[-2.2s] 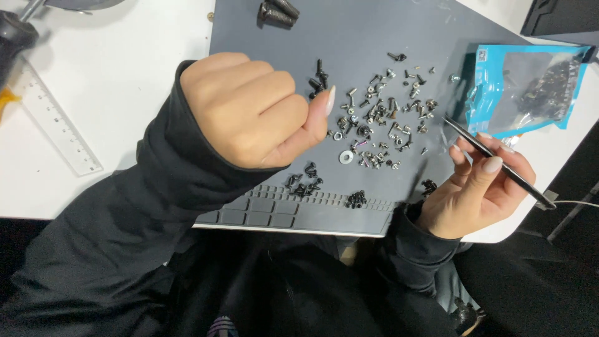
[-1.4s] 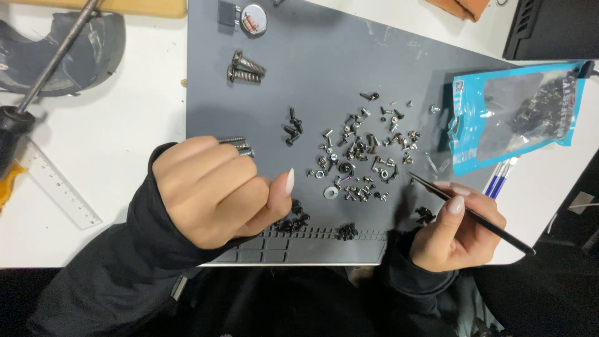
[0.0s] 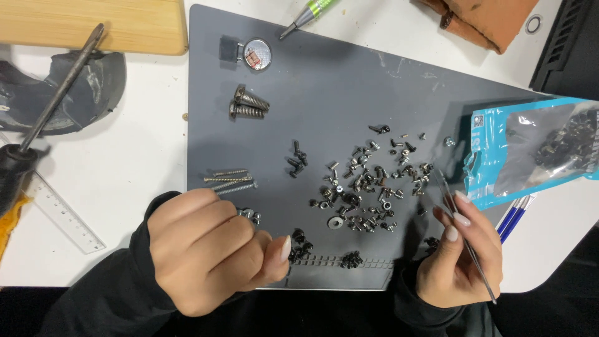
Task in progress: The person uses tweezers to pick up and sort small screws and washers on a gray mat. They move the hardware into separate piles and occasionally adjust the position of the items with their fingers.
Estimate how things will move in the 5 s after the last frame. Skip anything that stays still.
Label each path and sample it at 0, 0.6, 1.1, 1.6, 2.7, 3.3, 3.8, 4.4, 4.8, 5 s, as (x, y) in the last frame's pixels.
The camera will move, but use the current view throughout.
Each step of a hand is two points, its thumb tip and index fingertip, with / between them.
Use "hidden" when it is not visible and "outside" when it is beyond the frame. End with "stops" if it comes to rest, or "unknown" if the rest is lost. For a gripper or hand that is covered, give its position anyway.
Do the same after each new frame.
black metal tweezers: (468, 240) (450, 221) (460, 219) (491, 241) (488, 305) (487, 310) (494, 308) (462, 287) (436, 281) (437, 282)
tiny black screw: hidden hidden hidden (427, 180) (435, 257) hidden hidden hidden hidden hidden
left hand: (285, 243)/(237, 260) (283, 252)/(227, 265) (266, 242)/(211, 271) (257, 250)/(211, 271) (255, 201)/(197, 252) (259, 204)/(200, 248) (259, 203)/(204, 244) (262, 205)/(203, 249) (264, 214)/(207, 255) (266, 212)/(207, 252)
right hand: (460, 228)/(461, 220) (445, 220)/(444, 206) (457, 220)/(454, 202) (497, 240)/(494, 226) (494, 303)/(488, 292) (492, 309)/(487, 298) (499, 307)/(497, 297) (457, 288)/(471, 281) (427, 281)/(441, 276) (429, 287)/(446, 278)

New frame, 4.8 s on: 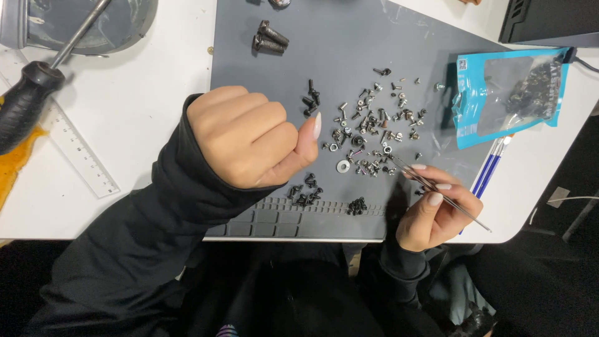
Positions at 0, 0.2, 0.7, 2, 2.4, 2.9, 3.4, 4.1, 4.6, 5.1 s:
black metal tweezers: (444, 195) (444, 195) (447, 191) (374, 206) (396, 208) (463, 191) (444, 194) (438, 194) (405, 212) (383, 220)
small black screw: hidden hidden (395, 156) (310, 193) hidden hidden hidden hidden hidden hidden
small black screw: hidden hidden hidden hidden hidden hidden (381, 161) (381, 160) (337, 192) (316, 192)
left hand: (310, 114)/(257, 156) (311, 112)/(256, 154) (313, 111)/(257, 152) (314, 107)/(265, 145) (313, 107)/(265, 145) (305, 107)/(256, 147) (311, 112)/(256, 151) (313, 110)/(260, 149) (313, 107)/(264, 143) (310, 105)/(264, 145)
right hand: (437, 194)/(447, 191) (439, 198)/(451, 193) (445, 188)/(455, 187) (367, 204)/(379, 201) (393, 203)/(404, 199) (469, 188)/(477, 186) (443, 191)/(450, 190) (435, 185)/(445, 189) (403, 211)/(412, 209) (379, 222)/(391, 217)

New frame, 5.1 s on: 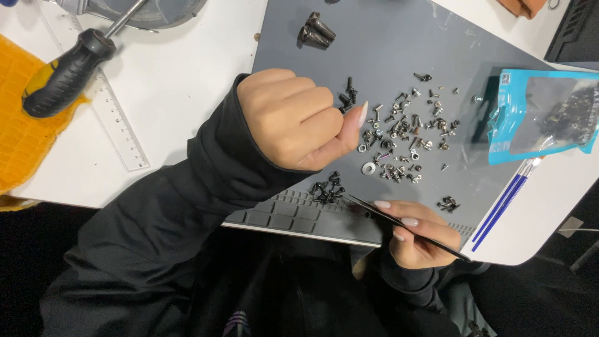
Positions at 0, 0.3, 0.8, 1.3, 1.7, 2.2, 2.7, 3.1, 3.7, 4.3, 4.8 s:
black metal tweezers: (407, 227) (476, 225) (454, 211) (453, 209) (456, 209) (439, 220) (403, 222) (415, 223) (466, 224) (468, 226) (471, 224)
small black screw: hidden hidden hidden hidden (402, 172) (370, 189) (341, 191) hidden hidden hidden hidden
right hand: (403, 228)/(416, 225) (474, 226)/(482, 221) (444, 203)/(458, 204) (445, 199)/(457, 203) (447, 195)/(458, 200) (436, 216)/(447, 216) (392, 217)/(403, 218) (408, 223)/(424, 218) (470, 223)/(475, 218) (473, 225)/(473, 221) (478, 220)/(478, 220)

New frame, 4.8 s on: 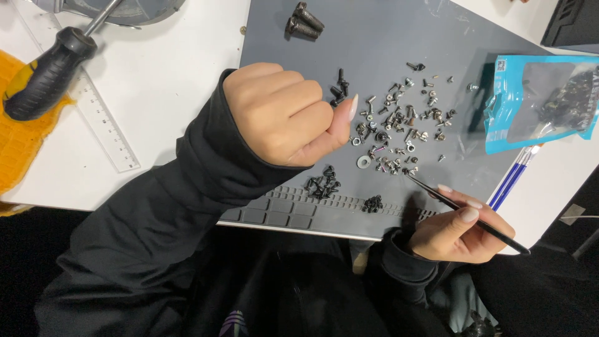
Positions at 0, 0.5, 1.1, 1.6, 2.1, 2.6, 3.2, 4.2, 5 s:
black metal tweezers: (469, 214) (463, 212) (462, 204) (463, 204) (448, 188) (449, 191) (422, 183) (415, 190) (413, 209)
small dark screw: hidden hidden hidden hidden hidden hidden hidden (370, 143) (345, 176)
left hand: (346, 95)/(290, 134) (346, 96)/(291, 133) (345, 96)/(292, 133) (348, 99)/(293, 137) (351, 103)/(296, 139) stops
right hand: (476, 210)/(476, 210) (469, 206)/(472, 207) (461, 201)/(470, 197) (455, 197)/(462, 194) (440, 179)/(446, 177) (433, 181)/(439, 178) (415, 175)/(432, 180) (411, 176)/(419, 184) (400, 196)/(418, 204)

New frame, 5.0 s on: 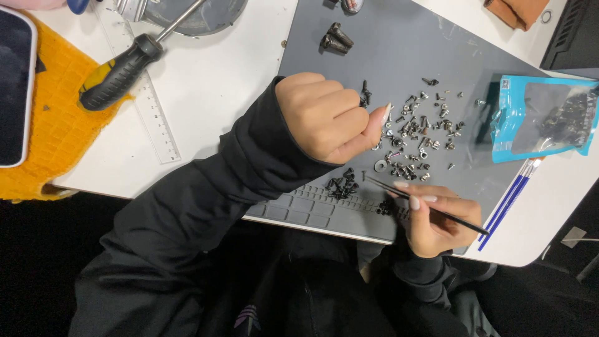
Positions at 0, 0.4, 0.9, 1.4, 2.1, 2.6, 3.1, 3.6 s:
black metal tweezers: (428, 206) (414, 209) (444, 185) (457, 185) (495, 176) (515, 170) (479, 170) (481, 170)
small dark screw: (364, 175) (353, 184) hidden hidden hidden hidden hidden hidden
left hand: (380, 104)/(332, 135) (379, 103)/(331, 135) (380, 104)/(331, 135) (381, 104)/(331, 136) (385, 116)/(334, 143) (398, 147)/(350, 154) (406, 166)/(357, 172) (405, 165)/(358, 171)
right hand: (415, 194)/(432, 202) (398, 201)/(411, 204) (432, 173)/(444, 180) (454, 176)/(464, 184) (492, 170)/(498, 173) (506, 163)/(510, 163) (470, 164)/(473, 162) (471, 162)/(474, 160)

